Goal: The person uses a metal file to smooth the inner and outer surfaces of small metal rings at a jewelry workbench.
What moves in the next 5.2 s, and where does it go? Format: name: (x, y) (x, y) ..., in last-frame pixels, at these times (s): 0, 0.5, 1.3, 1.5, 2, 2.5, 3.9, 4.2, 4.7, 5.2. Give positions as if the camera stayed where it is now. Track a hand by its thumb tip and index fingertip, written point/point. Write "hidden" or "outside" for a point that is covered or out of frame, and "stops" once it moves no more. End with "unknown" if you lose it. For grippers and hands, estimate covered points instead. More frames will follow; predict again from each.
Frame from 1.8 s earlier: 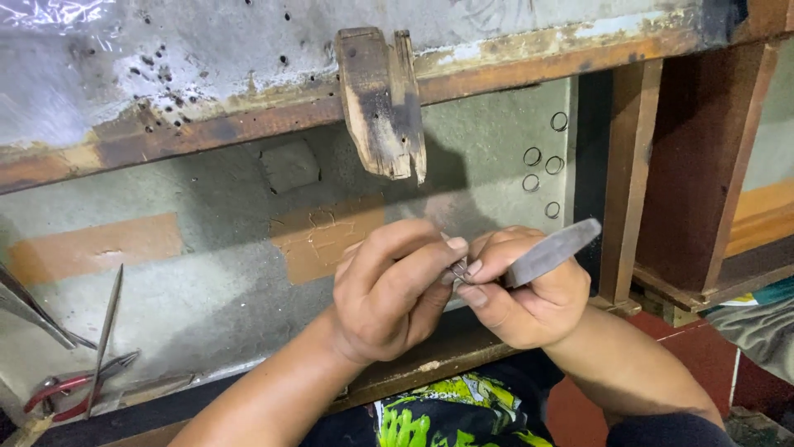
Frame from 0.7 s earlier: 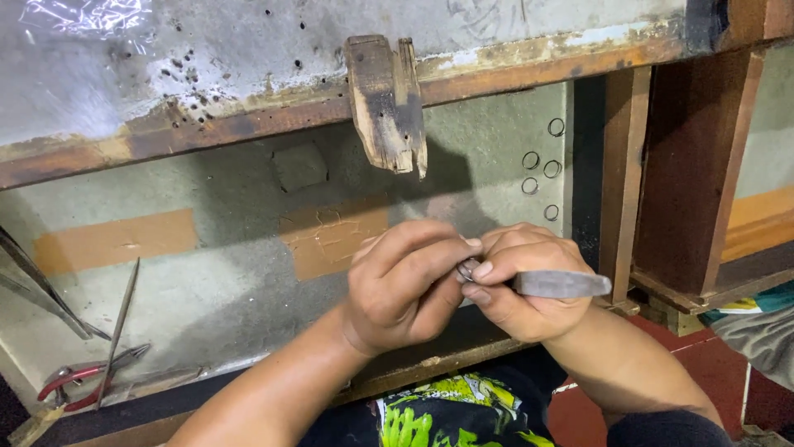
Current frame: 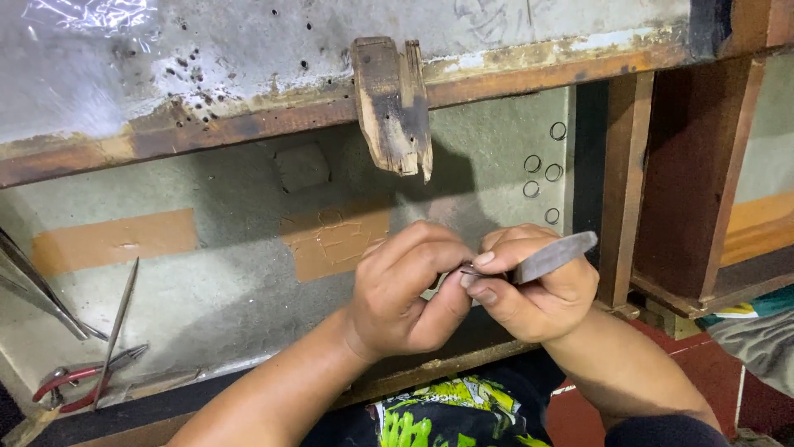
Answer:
flat metal hand file: (550, 258) (534, 243) (453, 150) (442, 157) (428, 156) (490, 183) (658, 227) (661, 213) (660, 205) (661, 206)
small dark metal ring: (469, 269) (468, 263) (442, 192) (448, 188) (454, 184) (470, 226) (556, 147) stops
left hand: (468, 268)/(480, 264) (463, 258)/(476, 252) (431, 195)/(426, 217) (428, 191)/(400, 225) (429, 189)/(394, 213) (457, 242)/(454, 220) (444, 236)/(458, 223) (458, 247)/(465, 240) (455, 234)/(471, 227) outside
right hand: (474, 277)/(481, 264) (471, 269)/(479, 257) (491, 219)/(490, 172) (485, 220)/(480, 178) (483, 220)/(472, 189) (485, 257)/(493, 221) (598, 270)/(600, 246) (601, 260)/(598, 240) (604, 258)/(600, 242) (612, 259)/(603, 245)

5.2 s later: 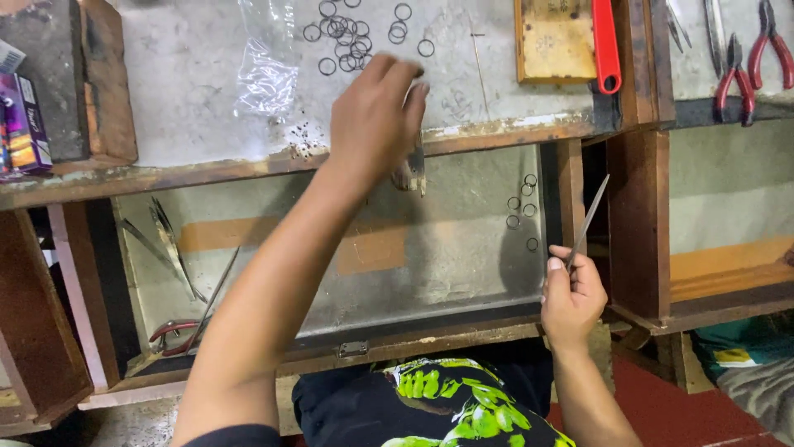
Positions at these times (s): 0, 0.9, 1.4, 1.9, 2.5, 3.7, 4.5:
flat metal hand file: (587, 223) (568, 219) (513, 242) (471, 233) (470, 250) (433, 280) (413, 312)
small dark metal ring: (426, 48) (426, 55) (455, 232) (434, 270) (422, 278) (404, 298) hidden
left hand: (422, 86)/(418, 75) (419, 54)/(412, 49) (446, 236)/(453, 228) (424, 272)/(432, 263) (404, 277)/(411, 283) (393, 297)/(400, 293) (400, 302)/(399, 308)
right hand: (558, 262)/(552, 253) (545, 262)/(543, 250) (490, 263)/(494, 243) (454, 266)/(451, 263) (434, 289)/(445, 280) (416, 312)/(427, 306) (406, 311)/(426, 312)

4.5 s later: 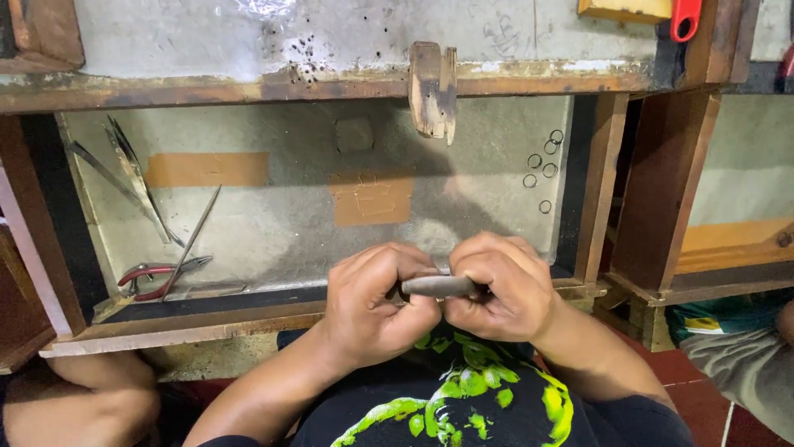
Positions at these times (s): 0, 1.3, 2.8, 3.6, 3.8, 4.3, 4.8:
flat metal hand file: (444, 287) (458, 298) (484, 208) (489, 172) (492, 173) (482, 182) (488, 173)
small dark metal ring: hidden (448, 281) (464, 227) (453, 159) (448, 148) stops
left hand: (432, 275)/(430, 282) (437, 275)/(442, 273) (450, 225)/(452, 216) (453, 160)/(459, 164) (449, 148)/(458, 158) (451, 151)/(455, 154) (450, 149)/(456, 166)
right hand: (437, 286)/(458, 287) (450, 295)/(460, 284) (476, 225)/(471, 227) (498, 221)/(498, 197) (506, 221)/(507, 192) (495, 215)/(490, 190) (503, 214)/(501, 189)

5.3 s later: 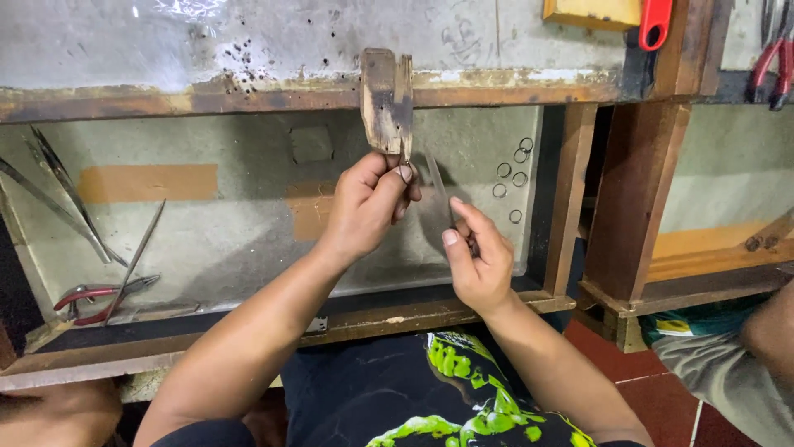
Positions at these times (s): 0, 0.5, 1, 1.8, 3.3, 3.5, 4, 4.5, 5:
flat metal hand file: (443, 201) (444, 199) (438, 194) (435, 192) (407, 148) (407, 123) (397, 122) stops
left hand: (405, 169)/(414, 182) (405, 169)/(417, 181) (404, 165)/(411, 176) (399, 164)/(409, 188) (391, 159)/(403, 179) (396, 161)/(398, 177) stops
right hand: (454, 232)/(457, 204) (455, 232)/(457, 203) (455, 229)/(448, 200) (456, 229)/(448, 205) (437, 202)/(423, 174) (431, 167)/(422, 141) (429, 164)/(413, 144) (431, 165)/(415, 141) (425, 163)/(412, 137)

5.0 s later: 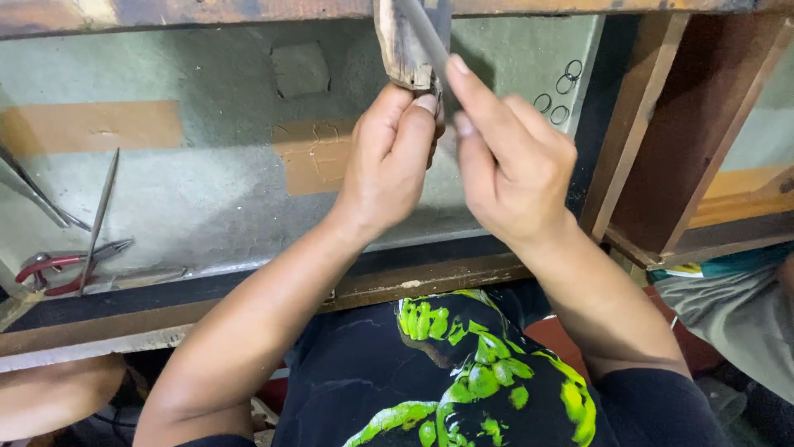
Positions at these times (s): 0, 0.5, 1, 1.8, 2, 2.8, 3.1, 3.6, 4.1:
flat metal hand file: (434, 47) (437, 47) (435, 44) (436, 68) (436, 46) (469, 129) (464, 136) (455, 113) (455, 110)
right hand: (468, 107)/(459, 71) (472, 107)/(462, 70) (471, 105)/(460, 67) (482, 132)/(467, 104) (474, 112)/(466, 75) (502, 183)/(486, 144) (493, 192)/(478, 159) (484, 174)/(473, 129) (483, 171)/(470, 135)

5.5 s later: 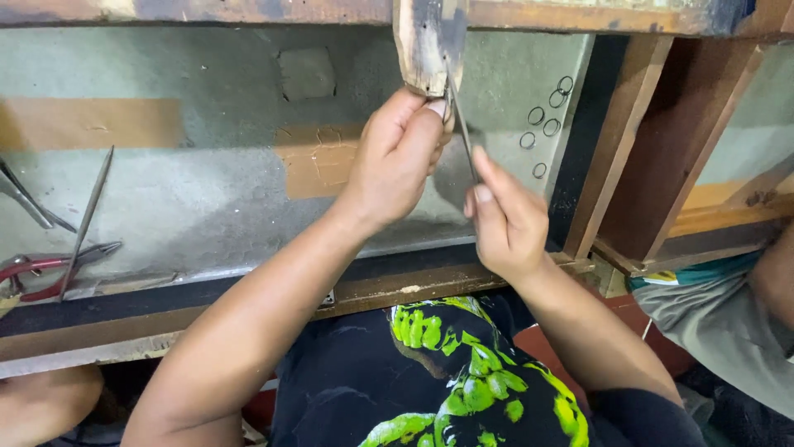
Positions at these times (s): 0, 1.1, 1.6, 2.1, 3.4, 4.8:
flat metal hand file: (462, 127) (453, 90) (475, 138) (470, 148) (553, 161) (505, 66)
small dark metal ring: (445, 108) (446, 110) (440, 106) (439, 105) (475, 226) (442, 115)
left hand: (438, 109)/(434, 134) (437, 110)/(442, 130) (443, 114)/(441, 135) (442, 107)/(446, 124) (486, 215)/(497, 217) (433, 110)/(438, 138)
right hand: (481, 190)/(478, 154) (475, 161)/(471, 124) (495, 199)/(497, 157) (490, 205)/(488, 166) (488, 228)/(498, 225) (451, 135)/(449, 117)

